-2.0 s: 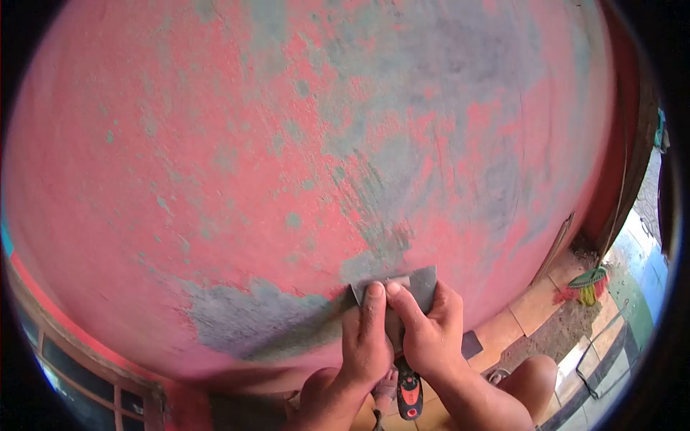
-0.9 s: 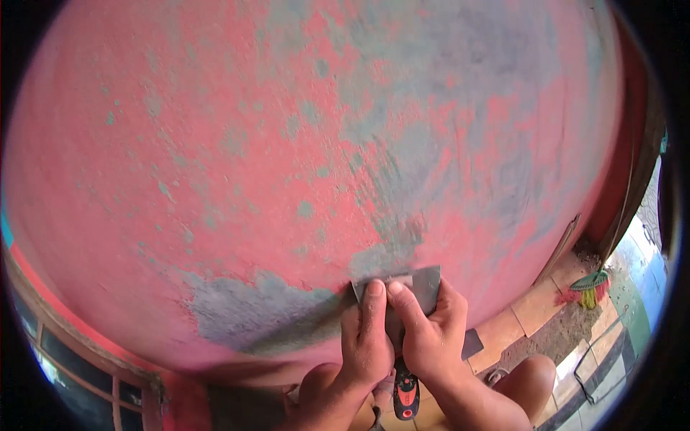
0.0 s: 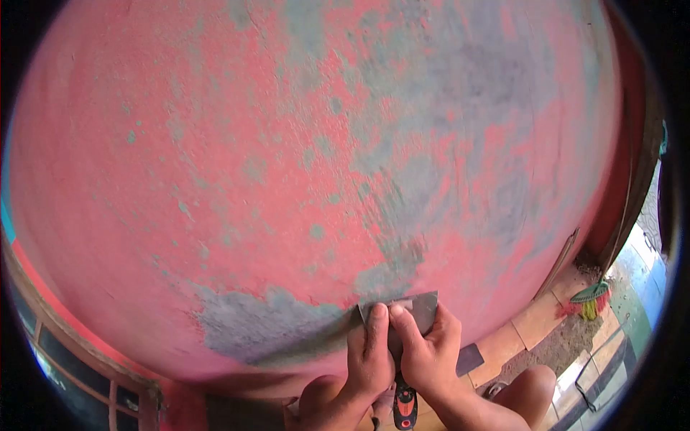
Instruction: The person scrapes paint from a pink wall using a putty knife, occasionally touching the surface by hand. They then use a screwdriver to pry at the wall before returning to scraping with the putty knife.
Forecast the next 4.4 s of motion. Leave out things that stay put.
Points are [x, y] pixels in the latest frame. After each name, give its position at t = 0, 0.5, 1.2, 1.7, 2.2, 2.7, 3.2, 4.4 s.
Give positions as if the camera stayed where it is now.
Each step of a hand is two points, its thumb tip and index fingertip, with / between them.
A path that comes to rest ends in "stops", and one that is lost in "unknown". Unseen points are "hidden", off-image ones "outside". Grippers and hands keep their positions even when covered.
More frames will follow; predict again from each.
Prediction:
putty knife with black and orange handle: [398, 347] [398, 341] [393, 341] [389, 342] [390, 351] [384, 351] [379, 349] [392, 362]
left hand: [374, 306]/[403, 311] [371, 299]/[403, 315] [368, 296]/[399, 311] [369, 301]/[399, 314] [371, 312]/[398, 318] [361, 309]/[387, 322] [361, 309]/[387, 311] [365, 335]/[393, 343]
right hand: [397, 308]/[398, 309] [398, 303]/[398, 306] [395, 300]/[394, 304] [391, 303]/[391, 306] [390, 313]/[391, 315] [382, 312]/[383, 314] [380, 314]/[380, 317] [415, 303]/[404, 338]

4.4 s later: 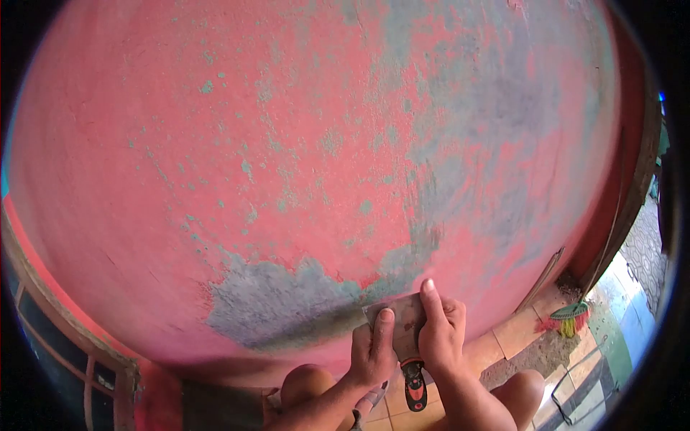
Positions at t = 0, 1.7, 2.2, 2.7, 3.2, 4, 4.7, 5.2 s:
putty knife with black and orange handle: [405, 339] hidden hidden hidden [401, 365] [440, 322] [433, 327] [434, 328]

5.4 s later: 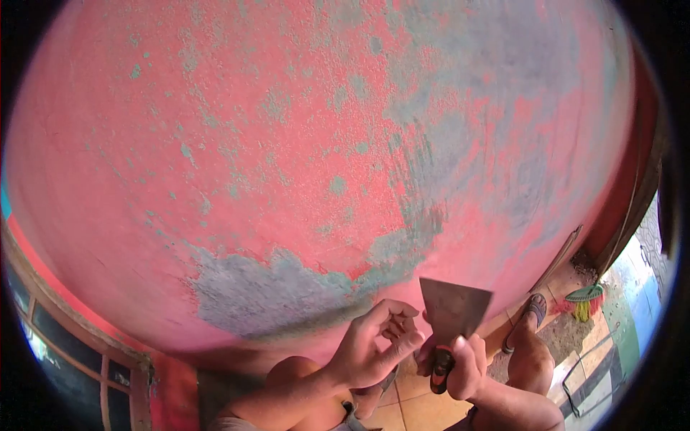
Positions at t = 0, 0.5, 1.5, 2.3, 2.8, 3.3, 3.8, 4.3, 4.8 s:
putty knife with black and orange handle: [452, 325] [482, 313] [414, 327] [385, 329] [390, 328] [389, 336] [387, 336] [386, 332] [384, 340]
left hand: [415, 336]/[410, 314] [412, 333]/[431, 295] [386, 297]/[416, 310] [367, 296]/[394, 302] [369, 296]/[394, 308] [368, 296]/[395, 304] [368, 295]/[391, 312] stops
right hand: [458, 339]/[429, 325] [496, 305]/[471, 308] [406, 294]/[407, 300] [388, 297]/[386, 297] [390, 297]/[387, 297] [389, 303]/[388, 301] stops

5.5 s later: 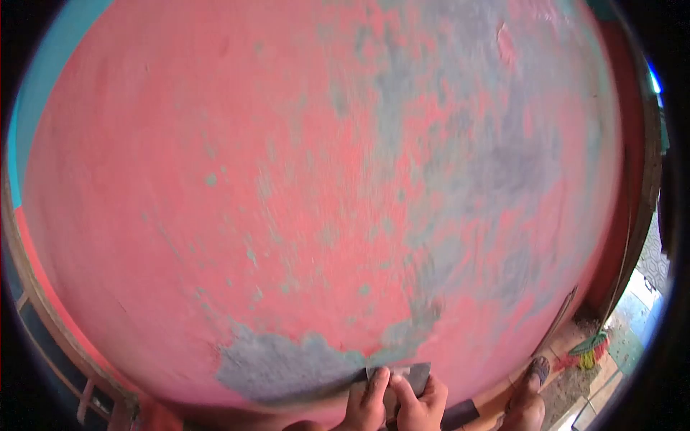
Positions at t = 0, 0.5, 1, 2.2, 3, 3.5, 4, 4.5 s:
putty knife with black and orange handle: [394, 401] [394, 398] [396, 396] [400, 400] [362, 393] [406, 384] [503, 362] [488, 369]
left hand: [379, 373]/[395, 375] [377, 368]/[393, 380] [382, 363]/[403, 377] [386, 362]/[406, 378] [330, 373]/[366, 370] [379, 392]/[384, 379] [430, 410]/[442, 374] [423, 383]/[410, 351]
right hand: [402, 375]/[398, 376] [399, 373]/[398, 370] [400, 369]/[399, 368] [407, 369]/[406, 369] [373, 409]/[374, 409] [431, 397]/[444, 360] [510, 362]/[524, 322] [497, 374]/[507, 341]

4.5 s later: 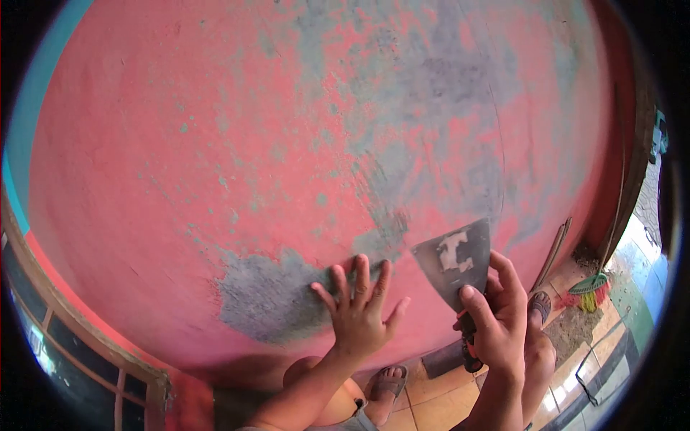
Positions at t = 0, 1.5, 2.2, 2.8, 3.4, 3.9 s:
putty knife with black and orange handle: [459, 283] [382, 305] [381, 301] [380, 304] stops
left hand: [406, 303]/[387, 268] [357, 272]/[388, 286] [358, 271]/[386, 281] [362, 272]/[387, 283] stops
right hand: [467, 288]/[478, 255] [379, 273]/[376, 279] [376, 270]/[375, 274] [378, 275]/[375, 277] stops

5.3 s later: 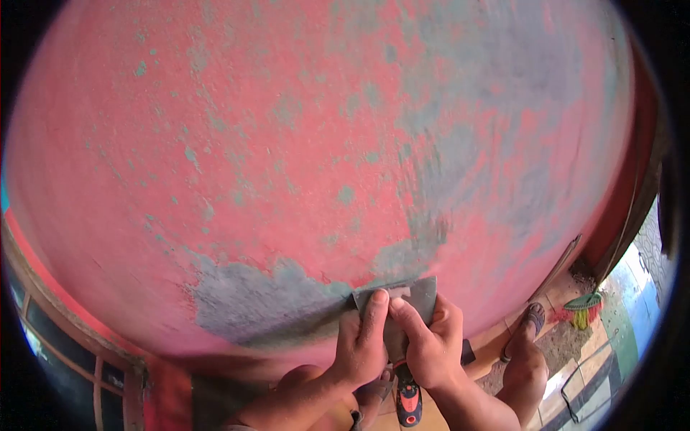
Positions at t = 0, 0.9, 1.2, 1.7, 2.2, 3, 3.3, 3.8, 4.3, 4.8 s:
putty knife with black and orange handle: [397, 338] [394, 329] [398, 334] [397, 335] [401, 330] [408, 328] [410, 332] [411, 332] [410, 336] [406, 344]
left hand: [377, 295]/[405, 307] [373, 286]/[402, 303] [376, 292]/[405, 306] [378, 293]/[404, 308] [383, 296]/[408, 304] [389, 286]/[419, 295] [391, 281]/[421, 296] [389, 284]/[416, 297] [395, 290]/[418, 295] [395, 293]/[420, 303]
right hand: [398, 304]/[392, 303] [397, 292]/[391, 291] [399, 299]/[393, 299] [400, 299]/[395, 297] [403, 297]/[398, 297] [416, 290]/[407, 291] [417, 289]/[408, 292] [419, 288]/[409, 289] [419, 295]/[410, 296] [415, 297]/[410, 297]

